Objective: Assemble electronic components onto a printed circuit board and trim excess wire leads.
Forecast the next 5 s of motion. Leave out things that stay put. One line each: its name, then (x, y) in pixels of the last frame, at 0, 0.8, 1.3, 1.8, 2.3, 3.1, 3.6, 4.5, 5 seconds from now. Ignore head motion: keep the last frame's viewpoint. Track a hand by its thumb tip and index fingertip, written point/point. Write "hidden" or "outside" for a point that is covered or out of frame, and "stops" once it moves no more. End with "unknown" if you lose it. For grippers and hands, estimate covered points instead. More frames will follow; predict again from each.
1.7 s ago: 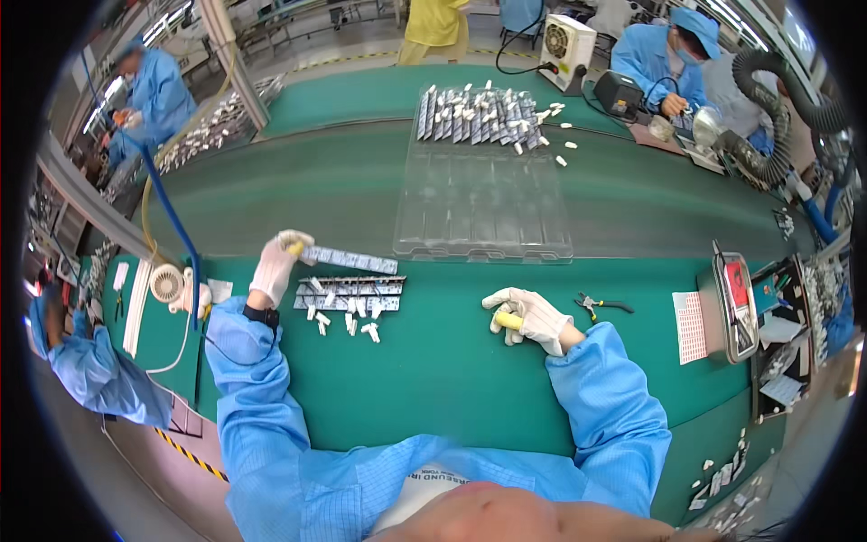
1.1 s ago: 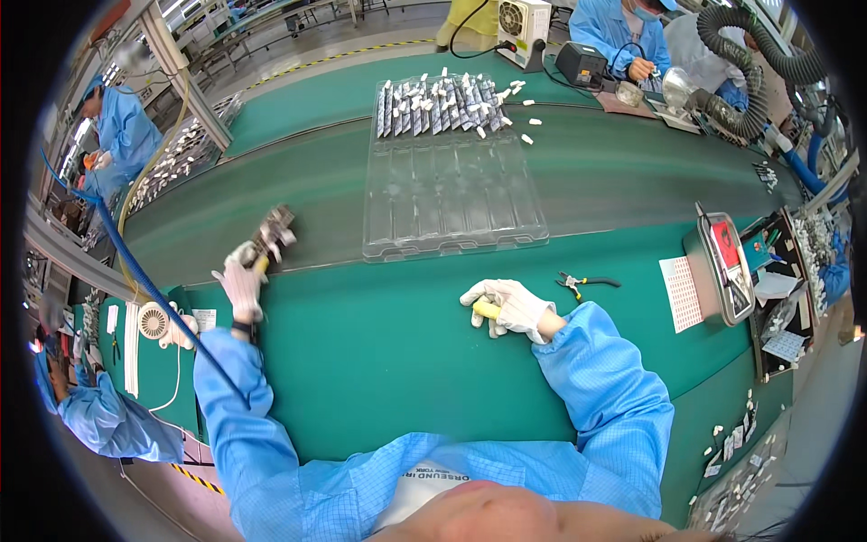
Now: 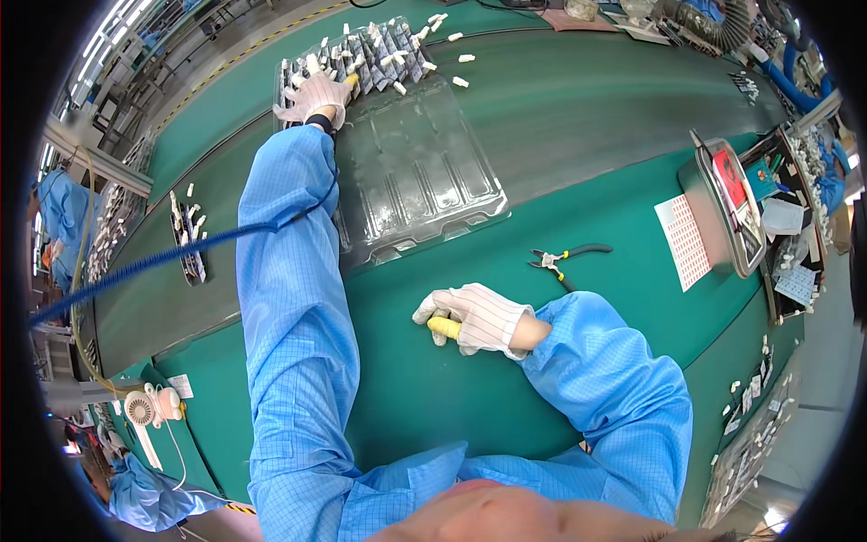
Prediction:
large bundle of wired LED circuit boards: (312, 70) (310, 71) (316, 69) (314, 67) (308, 69) (284, 72) (257, 128) (427, 389) (409, 394)
left hand: (353, 78)/(322, 80) (342, 77)/(322, 86) (348, 84)/(332, 79) (348, 77)/(310, 64) (337, 77)/(325, 71) (225, 69)/(221, 63) (225, 138)/(233, 125) (388, 436)/(420, 426) (319, 376)/(304, 337)
right hand: (440, 328)/(423, 322) (442, 334)/(423, 322) (445, 334)/(425, 321) (445, 334)/(425, 320) (452, 336)/(421, 321) (432, 365)/(406, 356) (442, 324)/(425, 316) (475, 375)/(449, 364) (466, 312)/(456, 294)

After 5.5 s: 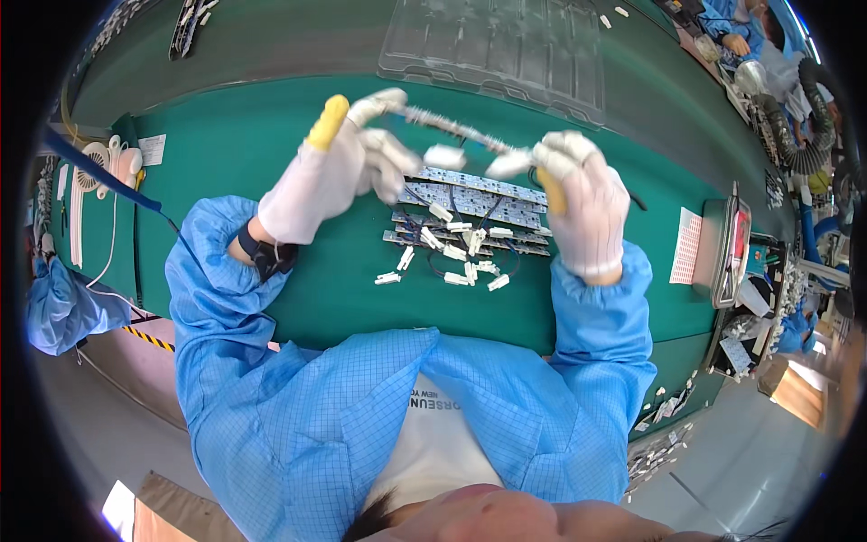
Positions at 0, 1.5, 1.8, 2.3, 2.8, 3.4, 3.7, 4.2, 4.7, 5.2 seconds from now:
LED circuit board strip with wires: (463, 133) (496, 168) (491, 174) (491, 169) (490, 166) (492, 172) (488, 167) (485, 163) (489, 164) (494, 168)
left hand: (346, 105)/(405, 102) (395, 210)/(402, 134) (385, 204)/(395, 139) (391, 218)/(401, 134) (377, 217)/(393, 132) (373, 207)/(389, 122) (364, 205)/(380, 122) (354, 195)/(377, 116) (351, 187)/(374, 108) (356, 179)/(376, 105)
right hand: (541, 175)/(535, 158) (627, 181)/(610, 150) (618, 189)/(612, 158) (633, 182)/(612, 152) (645, 193)/(611, 160) (631, 203)/(624, 165) (628, 200)/(614, 160) (623, 197)/(607, 162) (626, 203)/(607, 164) (626, 213)/(609, 168)

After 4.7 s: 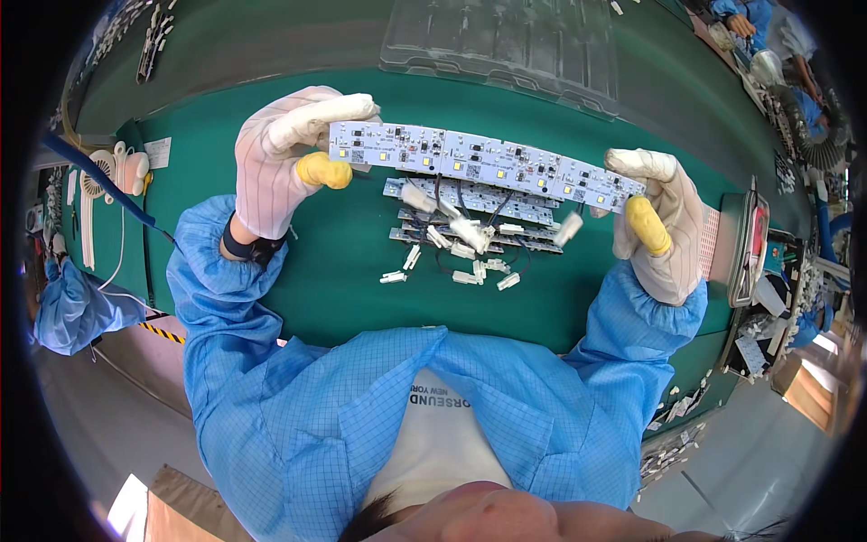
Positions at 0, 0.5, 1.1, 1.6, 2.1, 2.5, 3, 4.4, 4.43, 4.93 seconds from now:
LED circuit board strip with wires: (488, 159) (496, 163) (500, 156) (497, 157) (469, 159) (477, 143) (464, 145) (455, 147) (454, 145) (491, 144)
left hand: (343, 188)/(366, 104) (349, 180)/(369, 101) (343, 130)/(357, 91) (334, 150)/(345, 90) (343, 218)/(370, 118) (359, 128)/(361, 76) (351, 177)/(368, 106) (343, 208)/(373, 107) (334, 204)/(377, 108) (353, 113)/(369, 101)
right hand: (638, 199)/(618, 156) (638, 210)/(620, 160) (648, 233)/(606, 161) (641, 218)/(612, 152) (625, 178)/(608, 140) (612, 210)/(604, 157) (620, 178)/(608, 138) (609, 155)/(594, 127) (607, 153)/(592, 125) (648, 187)/(597, 182)

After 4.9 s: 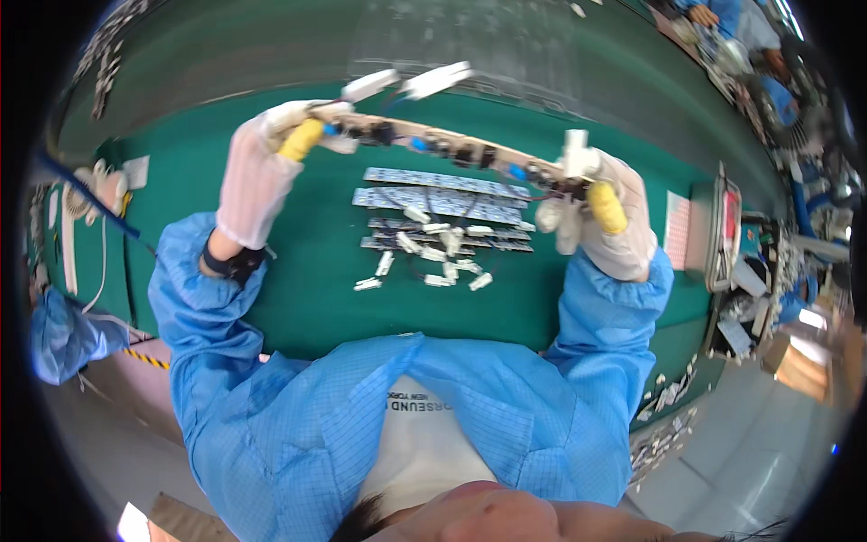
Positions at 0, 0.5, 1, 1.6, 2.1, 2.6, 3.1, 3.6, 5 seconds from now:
LED circuit board strip with wires: (450, 146) (445, 143) (307, 142) (211, 157) stops
LED circuit board strip with wires: (447, 182) (447, 182) (447, 182) (433, 153) (452, 170) (452, 164) (457, 164) (446, 161) (455, 166)
left hand: (319, 126)/(334, 113) (317, 122)/(349, 125) (233, 124)/(249, 119) (327, 138)/(376, 118) (348, 189)/(372, 138) (348, 194)/(354, 130) (348, 208)/(349, 142) (336, 198)/(339, 128) (311, 160)/(335, 113)
right hand: (607, 175)/(557, 176) (602, 158)/(554, 165) (508, 195)/(510, 149) (510, 197)/(529, 155) (557, 192)/(539, 123) (574, 173)/(548, 129) (606, 186)/(571, 141) (602, 182)/(573, 143) (612, 222)/(561, 162)

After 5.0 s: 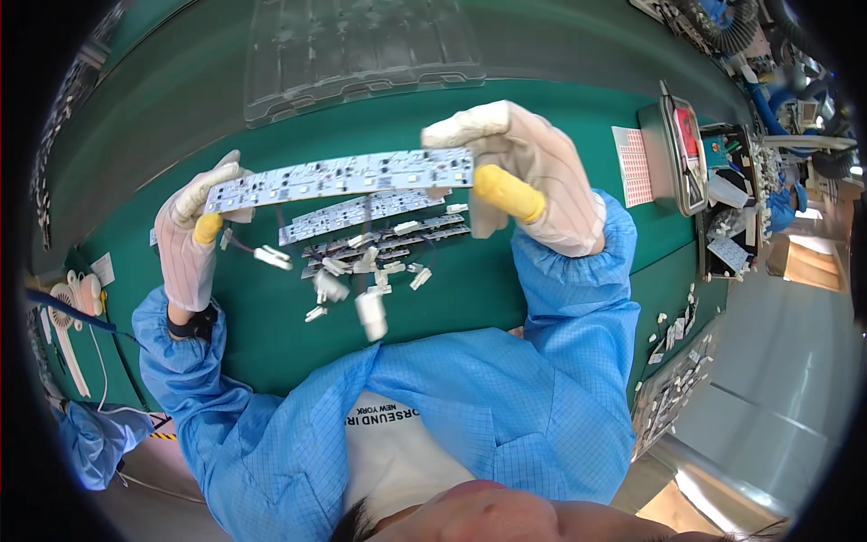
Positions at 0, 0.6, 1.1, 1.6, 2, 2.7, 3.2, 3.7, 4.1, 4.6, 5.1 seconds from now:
LED circuit board strip with wires: (336, 176) (311, 172) (310, 174) (306, 169) (321, 176) (294, 170) (310, 168) (319, 162) (299, 177) (239, 175) (142, 227)
LED circuit board strip with wires: (360, 218) (360, 218) (360, 218) (360, 218) (360, 218) (360, 218) (360, 218) (360, 218) (360, 218) (360, 218) (337, 173)
left hand: (213, 216)/(236, 164) (242, 244)/(236, 176) (235, 196)/(234, 155) (240, 223)/(234, 168) (229, 186)/(239, 153) (236, 223)/(233, 167) (231, 191)/(241, 168) (208, 191)/(225, 172) (216, 209)/(240, 182) (170, 180)/(189, 164) (160, 203)/(221, 163)
right hand: (481, 177)/(432, 134) (462, 132)/(450, 103) (463, 173)/(447, 126) (463, 134)/(451, 104) (460, 197)/(432, 130) (454, 118)/(444, 95) (469, 133)/(451, 134) (462, 118)/(446, 145) (480, 126)/(457, 137) (420, 206)/(409, 147) (447, 161)/(427, 147)

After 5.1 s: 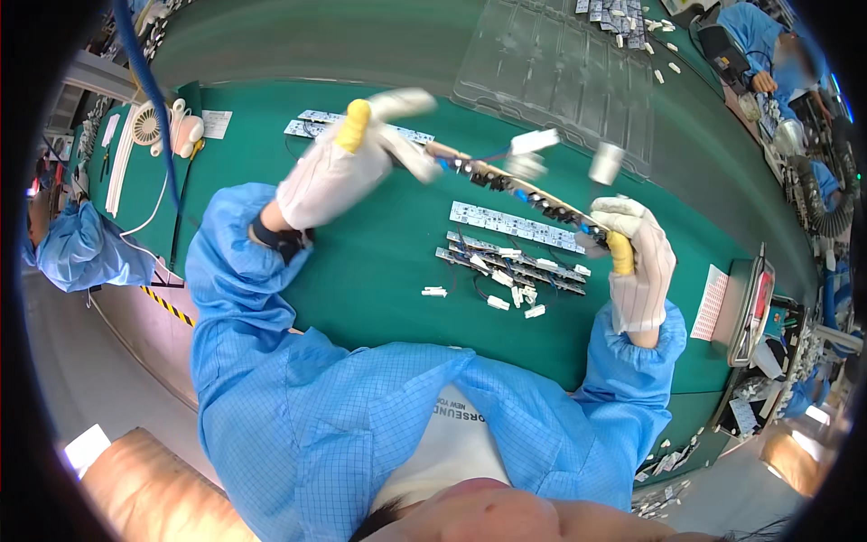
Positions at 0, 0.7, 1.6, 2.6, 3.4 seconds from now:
LED circuit board strip with wires: (515, 188) (542, 195) (530, 194) (526, 196) (531, 180)
left hand: (359, 105)/(426, 112) (448, 216)/(469, 142) (422, 188)/(445, 132) (418, 155)/(434, 115) (438, 171)/(447, 119)
right hand: (607, 234)/(604, 216) (633, 228)/(632, 191) (655, 245)/(636, 207) (645, 271)/(632, 219) (642, 234)/(634, 200)

